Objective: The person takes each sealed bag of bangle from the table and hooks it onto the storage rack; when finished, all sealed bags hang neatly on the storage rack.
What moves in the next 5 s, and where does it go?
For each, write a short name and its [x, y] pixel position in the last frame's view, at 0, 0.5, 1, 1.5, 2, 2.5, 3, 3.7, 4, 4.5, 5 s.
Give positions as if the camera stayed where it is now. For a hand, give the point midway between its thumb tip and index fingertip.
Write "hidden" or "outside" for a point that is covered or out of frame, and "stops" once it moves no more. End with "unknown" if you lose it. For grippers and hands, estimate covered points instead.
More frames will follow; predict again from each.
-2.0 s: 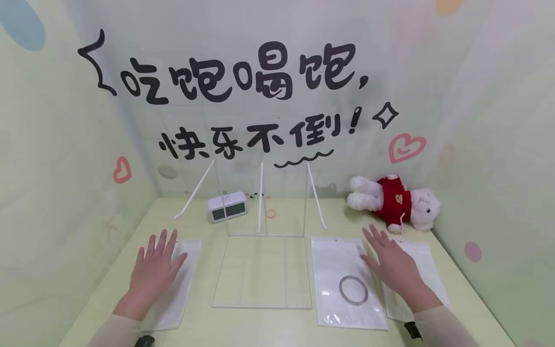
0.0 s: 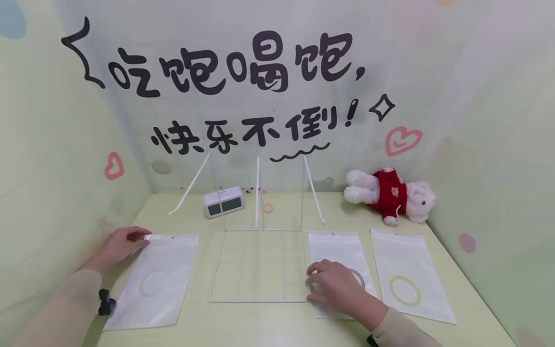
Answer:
sealed bag with pale translucent bangle: [155, 280] [156, 279] [158, 278] [162, 274] [170, 270] [178, 262] [170, 255] [165, 243] [165, 242] [175, 234] [186, 222]
left hand: [148, 240] [144, 238] [140, 235] [139, 229] [140, 226] [135, 232] [120, 223] [112, 209] [117, 204] [131, 198] [146, 184]

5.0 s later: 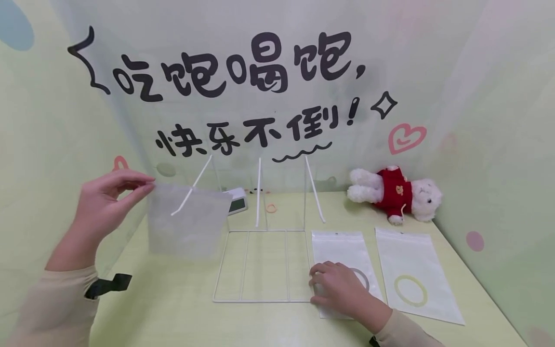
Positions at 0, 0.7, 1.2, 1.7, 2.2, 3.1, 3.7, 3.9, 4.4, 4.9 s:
sealed bag with pale translucent bangle: [187, 223] [203, 212] stops
left hand: [148, 186] [158, 182] [141, 205] [183, 255] [207, 281] [217, 292] stops
right hand: [314, 295] [313, 294] [313, 295] [313, 295] [314, 295] [314, 294] [333, 263] [344, 253] [355, 239] [361, 235]

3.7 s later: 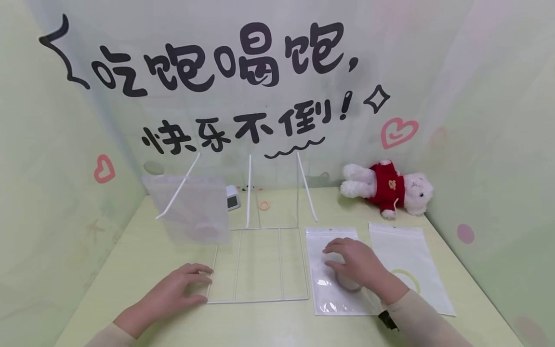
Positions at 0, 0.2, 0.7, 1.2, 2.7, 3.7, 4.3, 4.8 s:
sealed bag with gray-brown bangle: [338, 271] [338, 271] [338, 271] [338, 271] [340, 273] [339, 271] [333, 272] [328, 279]
right hand: [327, 261] [338, 250] [349, 235] [355, 231] [356, 234] [357, 230] [355, 230] [345, 235]

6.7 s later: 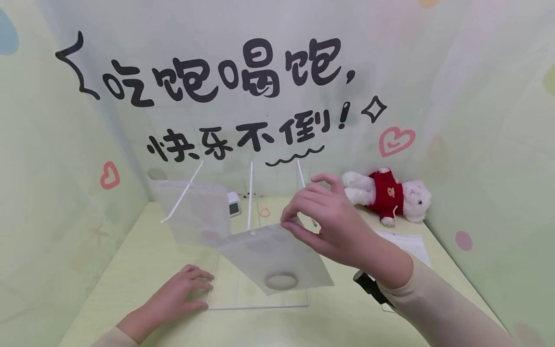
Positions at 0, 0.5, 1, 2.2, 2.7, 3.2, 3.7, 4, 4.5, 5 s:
sealed bag with gray-brown bangle: [274, 257] [270, 252] [273, 240] [262, 222] stops
right hand: [285, 226] [278, 219] [279, 208] [297, 188] [334, 202] [369, 218] [399, 232] [408, 235] [414, 236] [417, 236]

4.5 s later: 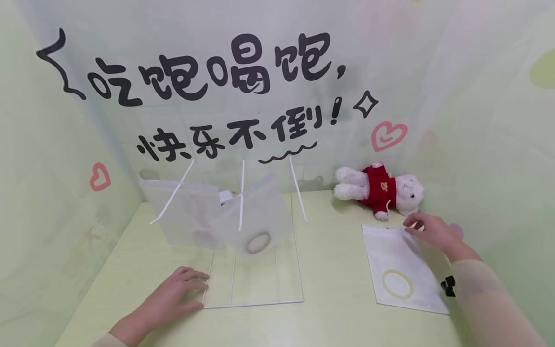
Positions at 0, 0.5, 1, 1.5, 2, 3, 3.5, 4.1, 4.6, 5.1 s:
sealed bag with yellow-green bangle: [401, 268] [401, 268] [401, 268] [402, 271] [401, 271] [400, 266] hidden hidden [359, 248] [339, 245]
right hand: [407, 230] [410, 231] [410, 234] [411, 233] [412, 233] [411, 226] [401, 220] [390, 219] [374, 220] [355, 220]

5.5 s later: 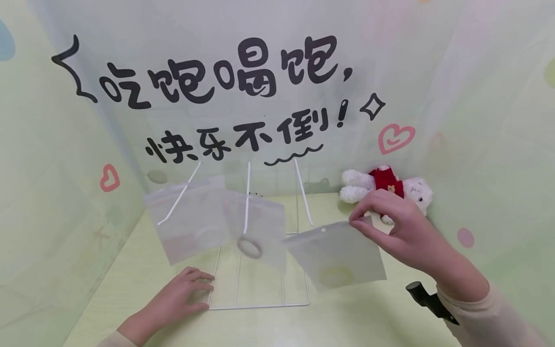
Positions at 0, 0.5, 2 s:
sealed bag with yellow-green bangle: [336, 254] [333, 255] [319, 228]
right hand: [356, 227] [351, 224] [335, 199]

